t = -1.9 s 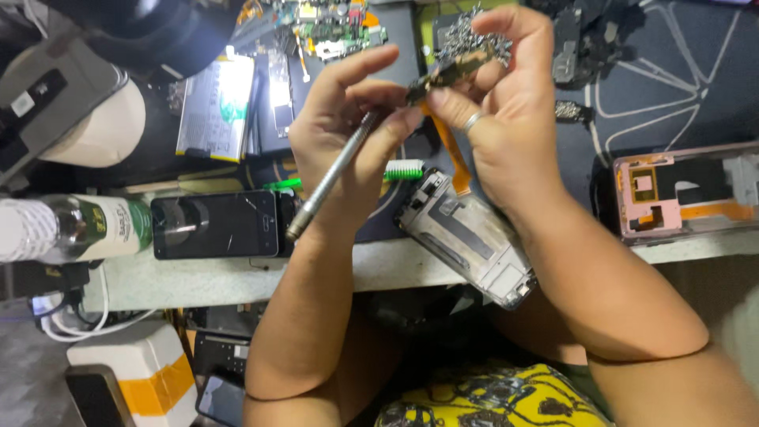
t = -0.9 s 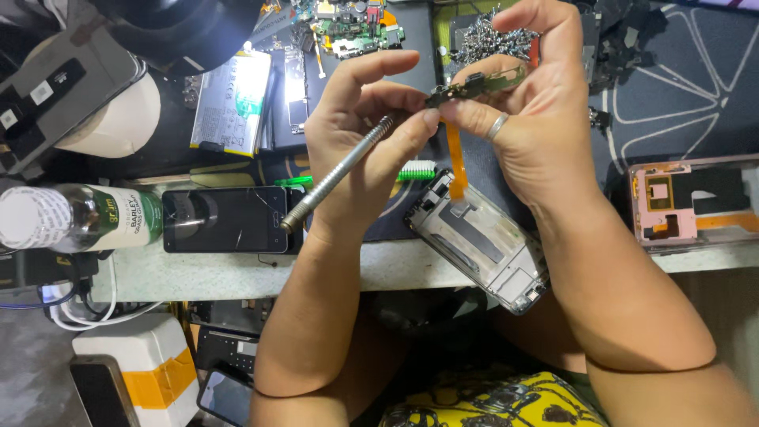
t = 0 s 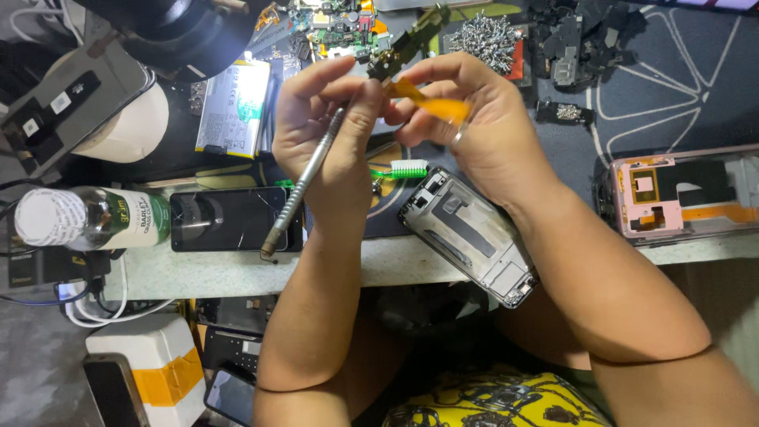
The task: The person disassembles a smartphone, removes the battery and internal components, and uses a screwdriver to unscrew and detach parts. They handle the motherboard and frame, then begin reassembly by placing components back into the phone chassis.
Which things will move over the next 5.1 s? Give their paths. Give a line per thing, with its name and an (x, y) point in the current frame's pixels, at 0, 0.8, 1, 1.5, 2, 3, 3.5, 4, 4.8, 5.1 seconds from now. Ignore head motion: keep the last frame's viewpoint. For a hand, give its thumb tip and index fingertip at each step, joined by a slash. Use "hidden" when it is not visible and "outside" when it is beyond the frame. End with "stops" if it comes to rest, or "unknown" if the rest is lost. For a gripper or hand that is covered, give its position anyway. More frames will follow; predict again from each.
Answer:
silver metal pry knife: (305, 180) (377, 185) (377, 187) (340, 175) (312, 170) (419, 246) (416, 241) (376, 234) (420, 276) (425, 276)
small green circuit board: (408, 44) (440, 65) (440, 70) (421, 76) (403, 83) hidden hidden hidden hidden hidden
orange flex cable: (434, 104) (541, 66) (539, 67) (523, 58) (498, 48) hidden hidden hidden hidden hidden
silver phone midframe with dark back: (468, 237) (468, 237) (468, 237) (468, 237) (468, 237) (468, 237) (468, 237) (468, 237) (539, 210) (524, 205)
left hand: (371, 95)/(352, 76) (424, 99)/(419, 80) (424, 97)/(419, 77) (417, 98)/(416, 101) (394, 96)/(397, 97) (473, 132)/(434, 161) (470, 138)/(433, 162) (412, 146)/(385, 151) (460, 206)/(457, 181) (437, 204)/(445, 189)
right hand: (413, 119)/(412, 79) (464, 64)/(459, 50) (463, 67)/(458, 55) (443, 86)/(442, 61) (437, 111)/(465, 44) (478, 24)/(484, 0) (467, 37)/(476, 6) (504, 181)/(524, 125) (583, 240)/(560, 209) (568, 233)/(549, 207)

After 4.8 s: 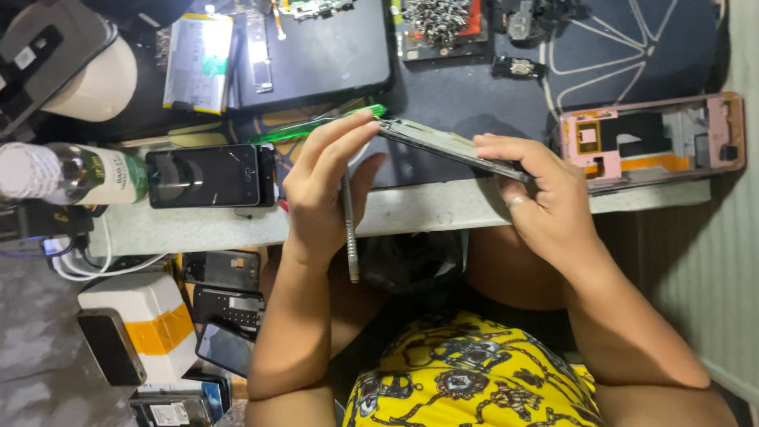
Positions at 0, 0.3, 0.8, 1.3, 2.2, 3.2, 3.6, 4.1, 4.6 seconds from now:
silver metal pry knife: (349, 216) (360, 220) (384, 254) (363, 256) (342, 249) (375, 256) (344, 286) (400, 310) (391, 295)
silver phone midframe with dark back: (455, 148) (448, 145) (437, 164) (437, 156) (462, 136) (451, 129) (442, 149) hidden hidden
pink phone frame: (652, 141) (652, 141) (652, 141) (652, 141) (652, 141) (652, 141) (652, 141) (652, 141) (636, 145)
left hand: (385, 150)/(373, 122) (370, 152)/(371, 134) (393, 215)/(399, 204) (380, 194)/(364, 186) (393, 189)/(385, 184) (401, 182)/(395, 191) (389, 202)/(381, 203) (388, 280)/(383, 280) (421, 308)/(427, 309)
right hand: (511, 182)/(485, 151) (500, 177)/(477, 150) (467, 162)/(498, 111) (470, 157)/(475, 121) (513, 118)/(531, 78) (486, 121)/(490, 66) (504, 105)/(482, 80) (481, 122)/(459, 125) (589, 209)/(612, 112)

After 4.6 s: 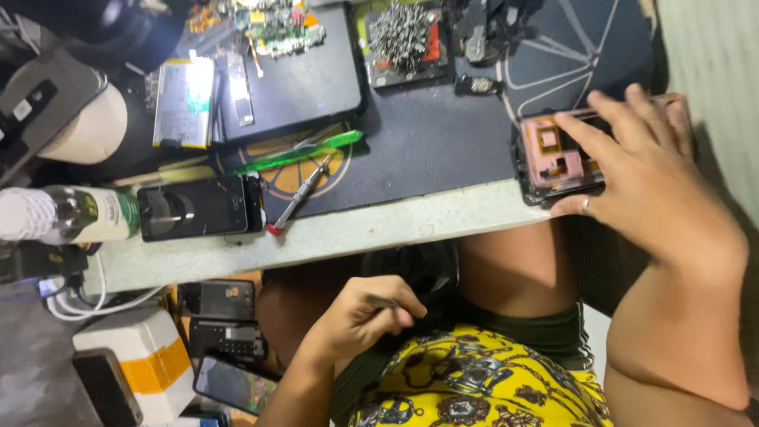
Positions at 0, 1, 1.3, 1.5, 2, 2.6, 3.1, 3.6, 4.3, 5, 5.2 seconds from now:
silver metal pry knife: (382, 301) (278, 280) (274, 215) (306, 218) (304, 205) (284, 197) (266, 202) (267, 228) (313, 209) (338, 217) (363, 224)
pink phone frame: (599, 145) (564, 105) (407, 111) (396, 129) (399, 134) (386, 138) (365, 134) (309, 117) (418, 163) (395, 162) (386, 170)
phone chassis with orange ribbon and blue sticker: hidden (593, 136) (593, 136) (593, 136) (593, 136) (593, 136) (588, 144) (461, 183) (419, 165) (419, 159) (413, 156)
left hand: (411, 312)/(418, 314) (344, 241)/(358, 243) (321, 152)/(338, 149) (364, 159)/(369, 152) (366, 160)/(366, 154) (357, 168)/(360, 170) (339, 170)/(345, 173) (307, 171)/(312, 170) (375, 177)/(378, 184) (374, 172)/(375, 174) (379, 177)/(376, 174)
right hand: (559, 205)/(565, 114) (603, 101)/(596, 87) (440, 93)/(440, 80) (425, 94)/(422, 86) (430, 104)/(430, 101) (428, 125)/(424, 110) (592, 110)/(589, 105) (470, 146)/(448, 144) (455, 161)/(468, 100) (448, 143)/(444, 105) (441, 134)/(433, 100)

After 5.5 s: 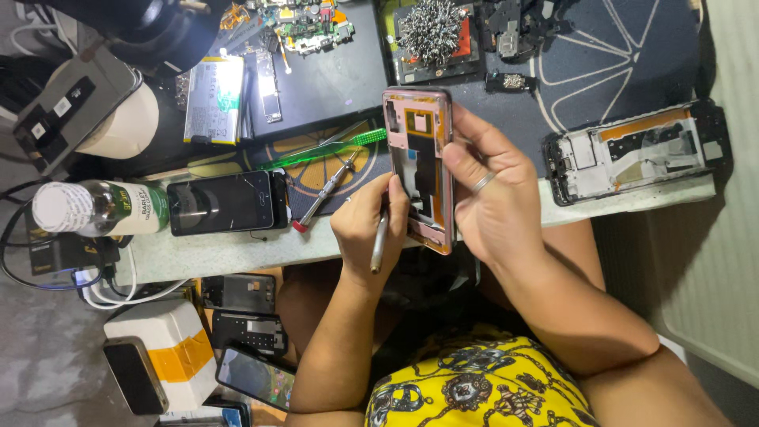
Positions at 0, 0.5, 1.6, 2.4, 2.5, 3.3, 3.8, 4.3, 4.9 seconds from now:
silver metal pry knife: (381, 240) (374, 266) (376, 252) (314, 234) (298, 229) (283, 225) (281, 298) (415, 313) (403, 261)
pink phone frame: (420, 168) (428, 179) (439, 153) (365, 144) (348, 152) (333, 163) (354, 252) hidden hidden
phone chassis with orange ribbon and blue sticker: (423, 166) (430, 172) (441, 155) (448, 151) (448, 151) (443, 156) (445, 156) (450, 154) (446, 149)
left hand: (396, 178)/(389, 176) (390, 186)/(382, 178) (405, 180)/(396, 171) (377, 182)/(382, 176) (368, 184)/(377, 177) (355, 192)/(367, 186) (353, 246)/(351, 244) (387, 297)/(386, 298) (432, 234)/(376, 191)
right hand: (449, 154)/(447, 109) (466, 196)/(474, 165) (494, 117)/(476, 95) (488, 122)/(482, 100) (489, 123)/(483, 100) (482, 134)/(480, 110) (485, 134)/(484, 113) (487, 131)/(486, 110) (486, 129)/(501, 101)

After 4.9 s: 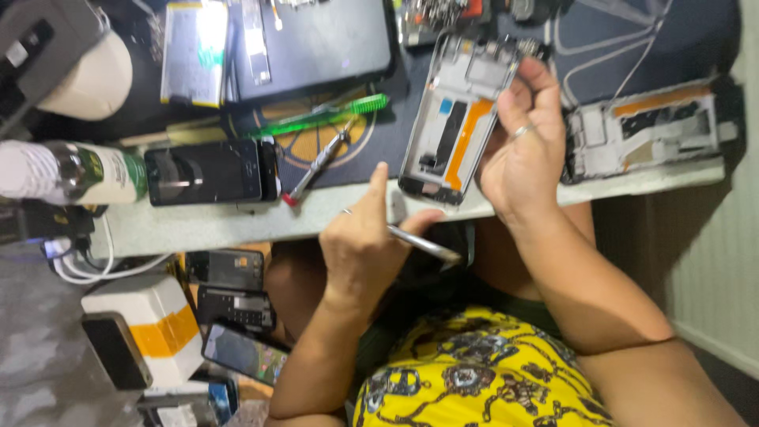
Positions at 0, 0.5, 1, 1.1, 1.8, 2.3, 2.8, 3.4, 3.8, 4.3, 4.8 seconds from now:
silver metal pry knife: (409, 238) (416, 219) (254, 257) (265, 245) (282, 242) (298, 237) (291, 232) (314, 235) (342, 159) (340, 115) (330, 122)
phone chassis with orange ribbon and blue sticker: (458, 119) (464, 129) (437, 134) (432, 135) (451, 144) stops
left hand: (441, 211)/(383, 163) (410, 211)/(381, 132) (312, 191)/(344, 172) (306, 191)/(345, 176) (321, 186)/(353, 181) (356, 185)/(356, 181) (348, 207)/(356, 184) (330, 217)/(324, 201) (335, 174)/(294, 198) (332, 118)/(306, 120) (308, 190)/(315, 170)
right hand: (506, 98)/(524, 65) (502, 159)/(559, 91) (434, 202)/(421, 143) (420, 195)/(406, 132) (421, 186)/(416, 128) (420, 186)/(413, 128) (422, 185)/(417, 130) (426, 189)/(422, 136) (428, 196)/(421, 142) stops

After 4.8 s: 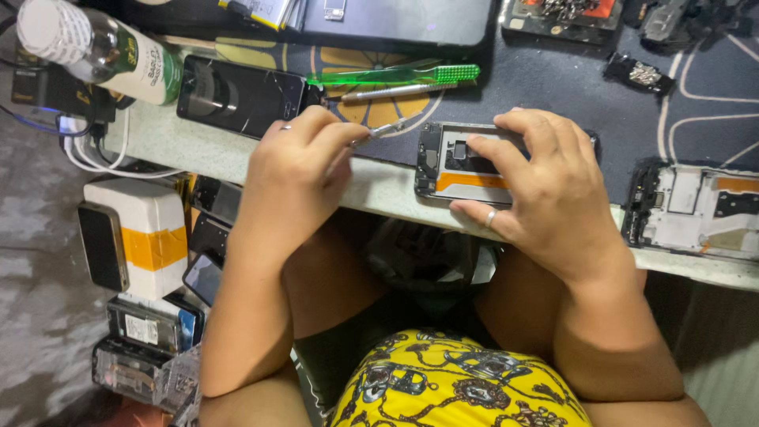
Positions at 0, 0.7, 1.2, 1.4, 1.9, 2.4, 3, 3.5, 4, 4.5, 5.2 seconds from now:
precision screwdriver with red cap: (358, 140) (398, 199) (390, 210) (422, 22) outside outside outside outside outside outside outside
left hand: (339, 158)/(354, 139) (373, 143)/(374, 137) (407, 209)/(406, 195) (438, 37)/outside outside outside outside outside outside outside outside
right hand: (460, 207)/(479, 145) (422, 177)/(400, 153) (419, 162)/(399, 121) (514, 65)/(516, 37) (538, 21)/outside outside outside outside outside outside outside

